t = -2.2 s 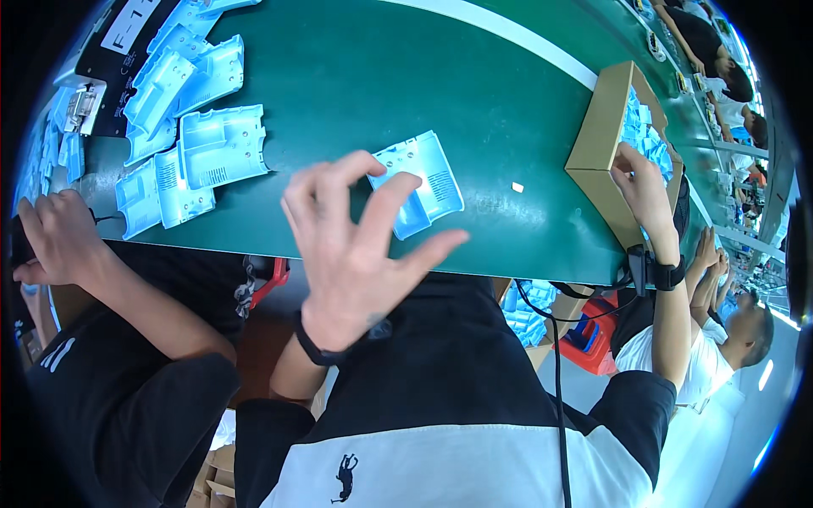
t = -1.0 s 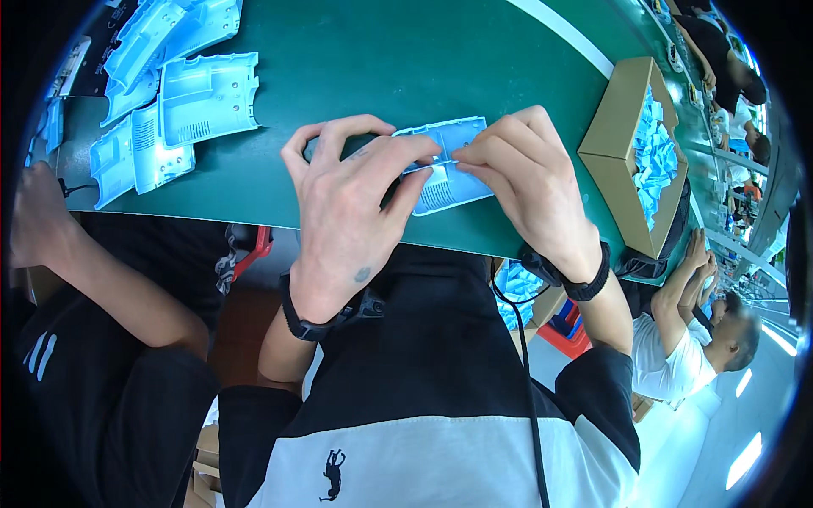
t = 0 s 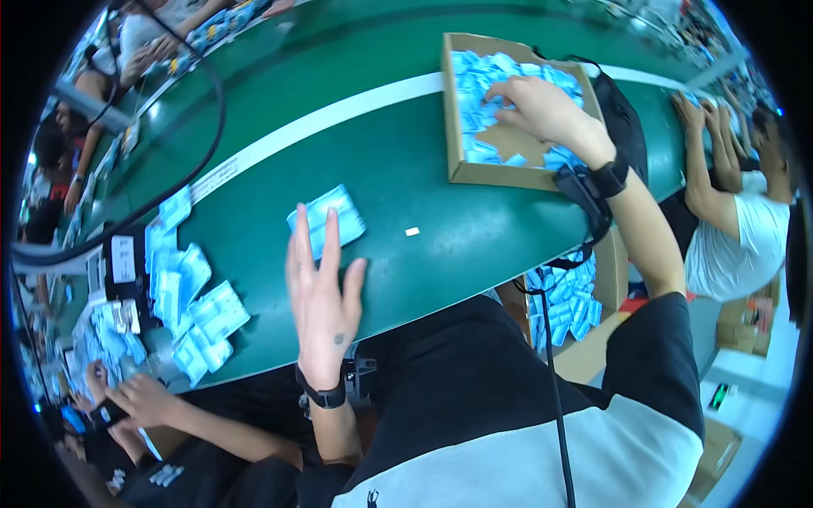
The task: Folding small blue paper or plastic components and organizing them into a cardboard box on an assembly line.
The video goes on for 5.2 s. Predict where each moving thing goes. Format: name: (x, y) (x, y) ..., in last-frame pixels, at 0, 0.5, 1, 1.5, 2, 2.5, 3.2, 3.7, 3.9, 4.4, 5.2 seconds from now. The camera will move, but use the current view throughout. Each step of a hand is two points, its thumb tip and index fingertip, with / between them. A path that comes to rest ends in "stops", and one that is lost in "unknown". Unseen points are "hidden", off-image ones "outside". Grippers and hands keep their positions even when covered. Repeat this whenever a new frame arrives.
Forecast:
light blue plastic shell: (327, 220) (354, 202) stops
light blue plastic shell: (218, 311) (244, 306) (318, 264) (324, 266) (335, 257) (291, 206) stops
light blue plastic shell: (191, 271) (191, 271) (191, 271) (191, 271) (191, 271) (191, 271) (203, 256) (333, 277) (346, 283) (342, 284) (290, 206)
small blue plastic clip: hidden (514, 100) (421, 253) (342, 258) (349, 250) hidden hidden hidden hidden hidden hidden
small blue plastic clip: hidden hidden hidden hidden hidden hidden hidden (456, 221) (387, 270) (371, 270) hidden
left hand: (360, 259)/(336, 215) (269, 306)/(232, 288) (344, 306)/(322, 276) (350, 294)/(326, 268) (352, 289)/(329, 258) (325, 278)/(303, 243) (214, 277)/(206, 271) (355, 306)/(344, 293) (386, 307)/(354, 278) (391, 307)/(352, 278) (339, 290)/(312, 264)
right hand: (499, 113)/(495, 96) (520, 102)/(507, 96) (436, 251)/(425, 240) (355, 259)/(343, 252) (361, 250)/(356, 245) (545, 82)/(543, 70) (533, 148)/(532, 139) (457, 231)/(454, 210) (403, 263)/(387, 248) (388, 277)/(373, 273) (554, 140)/(539, 119)

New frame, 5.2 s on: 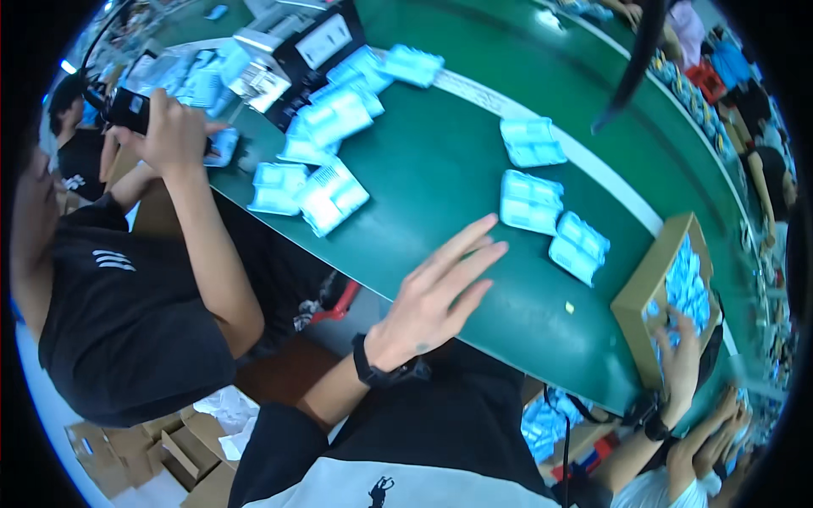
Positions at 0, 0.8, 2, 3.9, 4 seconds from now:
light blue plastic shell: (333, 196) (423, 240) (486, 296) (507, 252) (508, 250)
left hand: (489, 288)/(501, 253) (429, 285)/(428, 266) (460, 341)/(476, 284) (499, 290)/(499, 246) (502, 286)/(502, 241)
right hand: (665, 331)/(672, 311) (651, 317)/(657, 307) (570, 324)/(573, 316) (621, 317)/(629, 295) (649, 318)/(656, 300)

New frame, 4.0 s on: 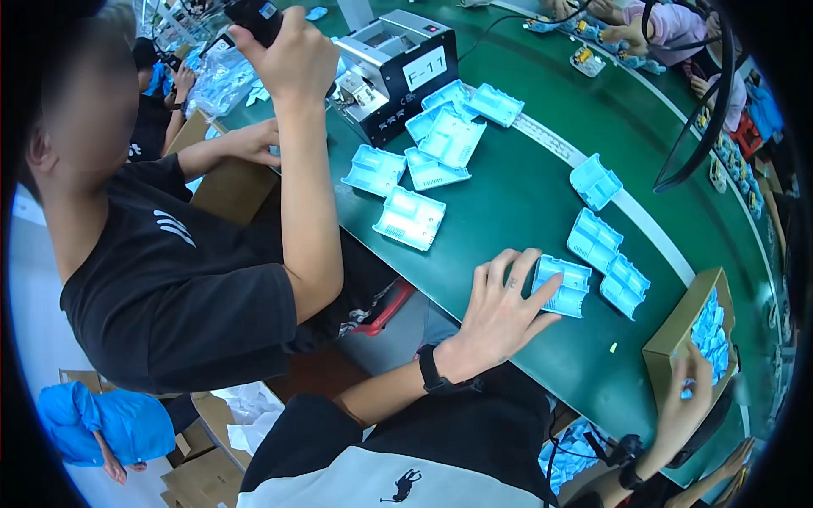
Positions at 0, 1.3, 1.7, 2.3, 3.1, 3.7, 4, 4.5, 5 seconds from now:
light blue plastic shell: (624, 286) (624, 286) (624, 286) (624, 286) (624, 286) (629, 288) (607, 449) hidden hidden
light blue plastic shell: (561, 286) (586, 275) stops
light blue plastic shell: (410, 218) (446, 238) (514, 280) (515, 288) (519, 288) (495, 261) (500, 241) (477, 243) (580, 460)
small blue plastic clip: hidden hidden (541, 308) (528, 285) (528, 289) hidden hidden hidden hidden
left hand: (550, 318)/(558, 277) (461, 276)/(452, 238) (500, 315)/(511, 277) (509, 323)/(517, 286) (509, 322)/(518, 283) (500, 292)/(497, 250) (479, 268)/(471, 219) (471, 252)/(467, 224) (555, 467)/(577, 465)
right hand: (673, 363)/(681, 347) (710, 383)/(708, 375) (554, 311)/(558, 302) (536, 293)/(535, 286) (531, 297)/(536, 290) (628, 323)/(632, 307) (613, 474)/(626, 472) (547, 477)/(549, 483) (558, 489)/(567, 460)

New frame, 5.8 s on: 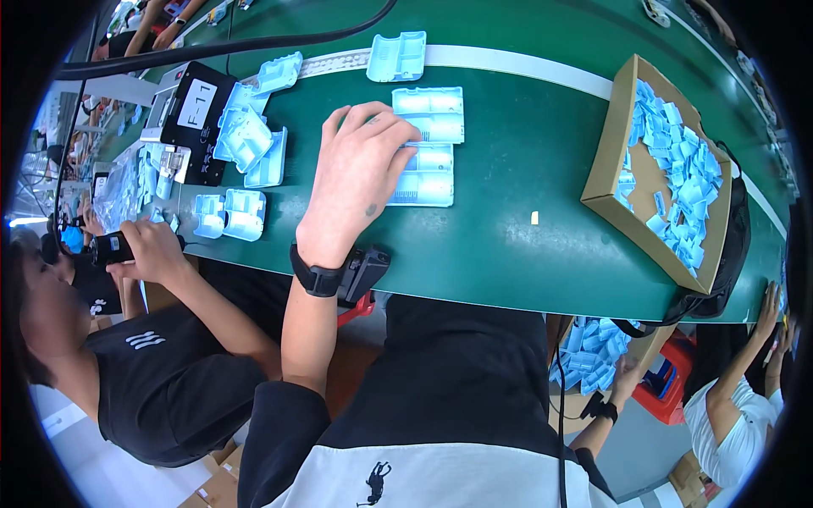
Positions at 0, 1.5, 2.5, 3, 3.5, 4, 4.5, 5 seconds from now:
light blue plastic shell: (396, 56) (396, 56) (396, 56) (413, 48) (598, 380) hidden hidden hidden
light blue plastic shell: (280, 71) (280, 71) (280, 71) (280, 71) (280, 71) (256, 74) (365, 97) (424, 208)
left hand: (406, 153)/(408, 136) (350, 192)/(345, 166) (382, 230)/(377, 197) (386, 212)/(371, 179) (367, 214)/(355, 184) (306, 77)/(300, 66) (361, 108)/(357, 100) (425, 223)/(412, 211)
right hand: (625, 355)/(631, 358) (619, 405)/(620, 405) (592, 372)/(592, 362) (431, 80)/(424, 57) (597, 406)/(598, 391) (597, 345)/(600, 343) (733, 346)/(741, 336) (625, 149)/(620, 129)

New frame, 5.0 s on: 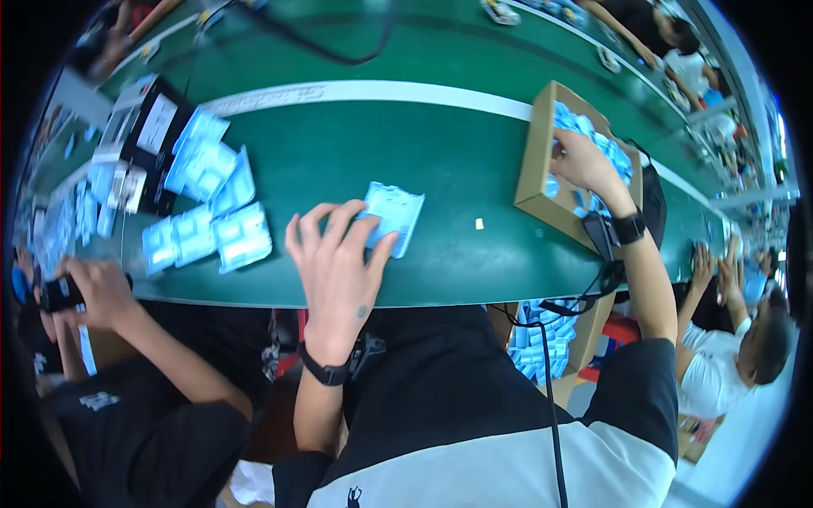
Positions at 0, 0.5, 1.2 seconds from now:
light blue plastic shell: (390, 218) (368, 222) (377, 224)
left hand: (385, 237)/(374, 227) (370, 233)/(359, 223) (380, 257)/(364, 230)
right hand: (548, 161)/(543, 145) (552, 167)/(550, 154) (586, 168)/(581, 156)

